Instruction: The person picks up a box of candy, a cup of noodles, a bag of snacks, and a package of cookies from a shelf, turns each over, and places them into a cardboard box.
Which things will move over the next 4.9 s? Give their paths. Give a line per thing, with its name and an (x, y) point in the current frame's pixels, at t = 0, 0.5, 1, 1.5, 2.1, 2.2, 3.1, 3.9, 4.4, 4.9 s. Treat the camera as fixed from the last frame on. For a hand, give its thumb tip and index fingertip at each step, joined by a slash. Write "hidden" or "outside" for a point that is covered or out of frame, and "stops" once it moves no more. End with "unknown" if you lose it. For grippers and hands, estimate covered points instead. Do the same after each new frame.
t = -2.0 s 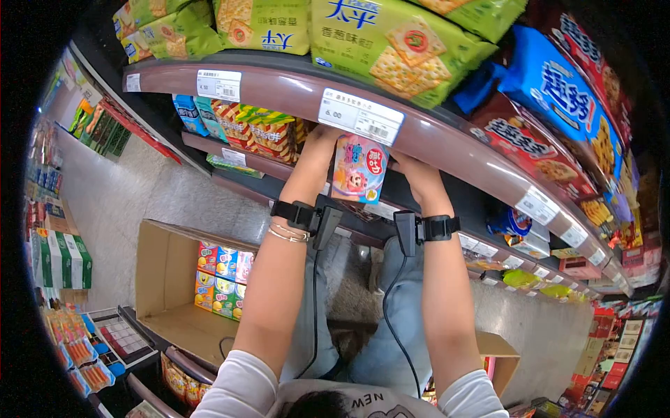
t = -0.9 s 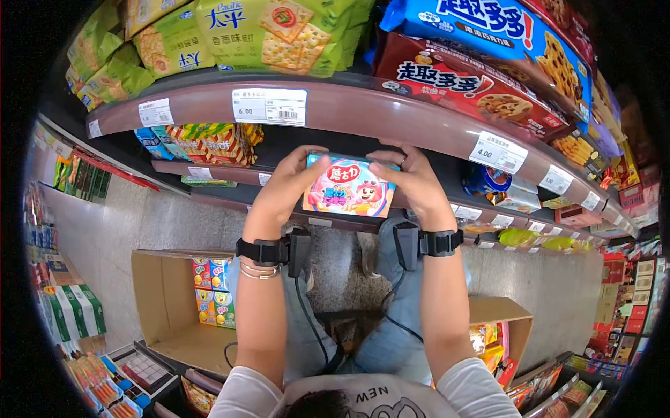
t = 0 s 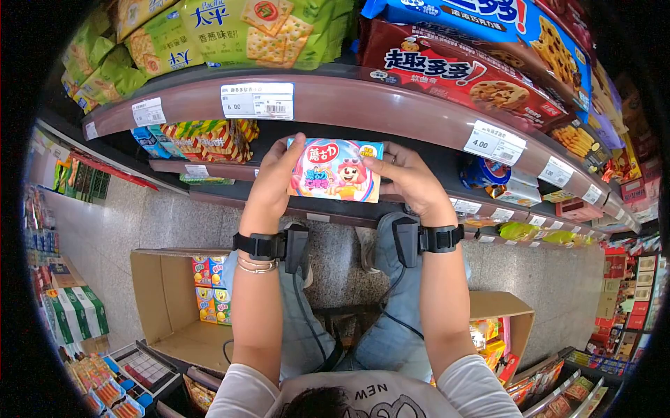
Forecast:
blue and pink candy box: (335, 170) (329, 173) (327, 168) (341, 171) (277, 235) (233, 263) (172, 293) (215, 279) (222, 271) (236, 268)
left hand: (300, 136)/(305, 139) (310, 141)/(300, 137) (314, 150)/(328, 144) (325, 163)/(328, 147) (248, 225)/(259, 203) (196, 258)/(208, 230) (162, 286)/(165, 276) (209, 275)/(209, 270) (219, 278)/(219, 266) (222, 272)/(226, 265)
right hand: (368, 156)/(366, 151) (346, 169)/(343, 143) (334, 185)/(329, 159) (363, 152)/(363, 139) (288, 232)/(296, 181) (245, 266)/(254, 203) (167, 295)/(165, 279) (209, 264)/(211, 270) (216, 259)/(222, 264) (224, 267)/(237, 269)

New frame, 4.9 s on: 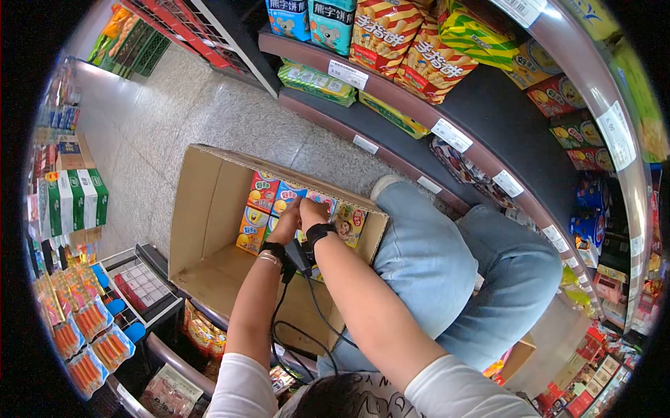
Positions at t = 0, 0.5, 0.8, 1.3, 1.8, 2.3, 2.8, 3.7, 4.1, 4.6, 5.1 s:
blue and pink candy box: (317, 206) (323, 206) (330, 193) (325, 203) (321, 202) (320, 203) (317, 207) (324, 216) (328, 222) stops
left hand: (299, 206)/(301, 197) (309, 220)/(310, 210) (295, 205)/(300, 201) (303, 220)/(320, 221) (303, 219)/(322, 225) (293, 217)/(310, 209) (288, 222)/(298, 219) (412, 214)/(414, 196) (535, 205)/(539, 197) (522, 198)/(521, 191) (529, 205)/(527, 196)
right hand: (307, 202)/(319, 207) (305, 204)/(317, 206) (296, 191)/(294, 195) (281, 199)/(291, 196) (296, 201)/(306, 195) (303, 200)/(309, 202) (304, 202)/(305, 203) (455, 262)/(433, 240) (560, 243)/(550, 223) (542, 222)/(533, 210) (541, 230)/(533, 218)

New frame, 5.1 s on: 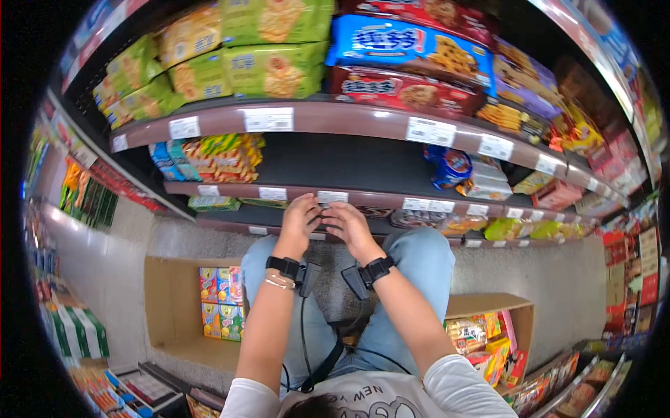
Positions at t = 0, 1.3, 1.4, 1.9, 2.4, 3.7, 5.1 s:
blue cup with brown-label lid: (451, 168) (451, 168) (451, 168) (451, 168) (451, 168) (427, 192) (349, 211)
left hand: (308, 199)/(312, 195) (400, 193)/(401, 194) (399, 195)/(400, 197) (392, 200)/(392, 201) (403, 196)/(405, 196) (425, 187)/(418, 170) (352, 232)/(328, 190)
right hand: (337, 207)/(330, 205) (474, 195)/(484, 183) (470, 197)/(480, 183) (479, 204)/(487, 186) (489, 197)/(497, 184) (441, 207)/(451, 184) (366, 221)/(372, 190)

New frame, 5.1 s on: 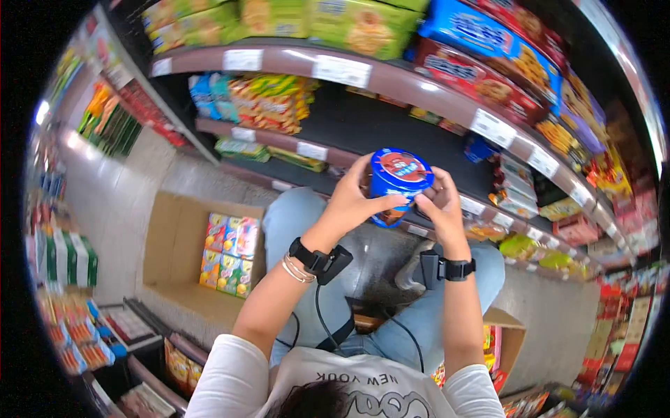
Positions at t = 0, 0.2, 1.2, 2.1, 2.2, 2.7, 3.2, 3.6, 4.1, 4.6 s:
blue cup with brown-label lid: (397, 184) (347, 183) (206, 230) (230, 226) stops
left hand: (402, 203)/(384, 157) (341, 209)/(320, 156) (202, 226)/(203, 222) (220, 234)/(219, 227) (219, 235)/(218, 229) (196, 217)/(196, 212) (328, 172)/(325, 159) (446, 179)/(442, 174) (476, 154)/(477, 144) (473, 150)/(471, 142)
right hand: (415, 197)/(426, 168) (362, 201)/(374, 163) (198, 228)/(201, 222) (226, 230)/(228, 229) (218, 227)/(221, 230) (210, 224)/(211, 222) (347, 185)/(341, 176) (478, 195)/(473, 187) (503, 158)/(502, 155) (499, 158)/(492, 153)

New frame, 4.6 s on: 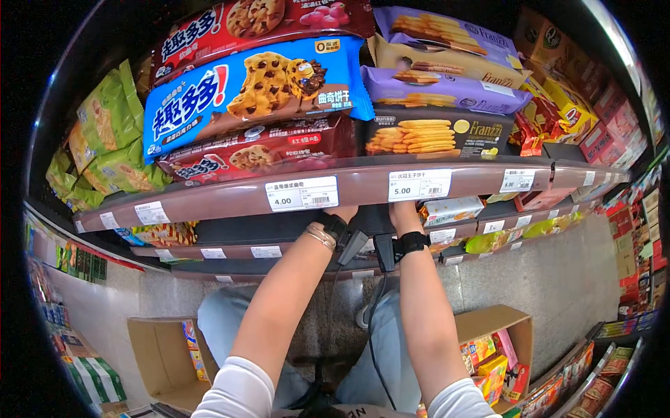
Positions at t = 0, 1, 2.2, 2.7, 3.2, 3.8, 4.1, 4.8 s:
blue cup with white-label lid: hidden (280, 291) (138, 347) (154, 360) (172, 355) (185, 360) (188, 356) (195, 352)
left hand: (358, 185)/(354, 175) (247, 294)/(258, 278) (119, 351)/(126, 336) (139, 360)/(147, 350) (165, 354)/(169, 350) (181, 358)/(185, 355) (182, 356)/(185, 353) (198, 356)/(200, 354)
right hand: (397, 176)/(390, 171) (274, 319)/(285, 270) (133, 357)/(132, 328) (148, 363)/(150, 347) (166, 356)/(169, 353) (174, 364)/(184, 358) (183, 359)/(194, 352) (196, 356)/(202, 357)

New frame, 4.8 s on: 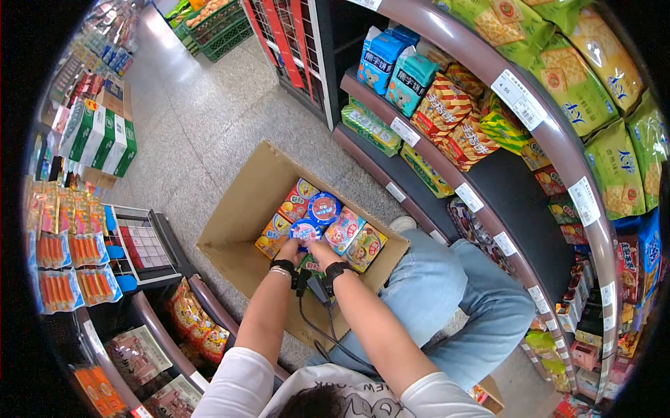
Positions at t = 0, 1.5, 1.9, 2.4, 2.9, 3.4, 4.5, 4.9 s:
green and yellow striped snack bag: (505, 127) (505, 127) (505, 127) (505, 127) (505, 127) (507, 134) (488, 257) (484, 279)
left hand: (301, 237)/(303, 235) (347, 232)/(345, 215) (330, 264)/(333, 245) (336, 242)/(336, 244) (394, 184)/(381, 174) (512, 125)/(495, 103) (494, 254)/(497, 236) (495, 272)/(506, 261)
right hand: (309, 242)/(309, 244) (400, 243)/(387, 229) (410, 235)/(396, 221) (404, 221)/(390, 205) (499, 195)/(489, 173) (533, 160)/(530, 143) (511, 303)/(534, 274) (502, 326)/(523, 291)

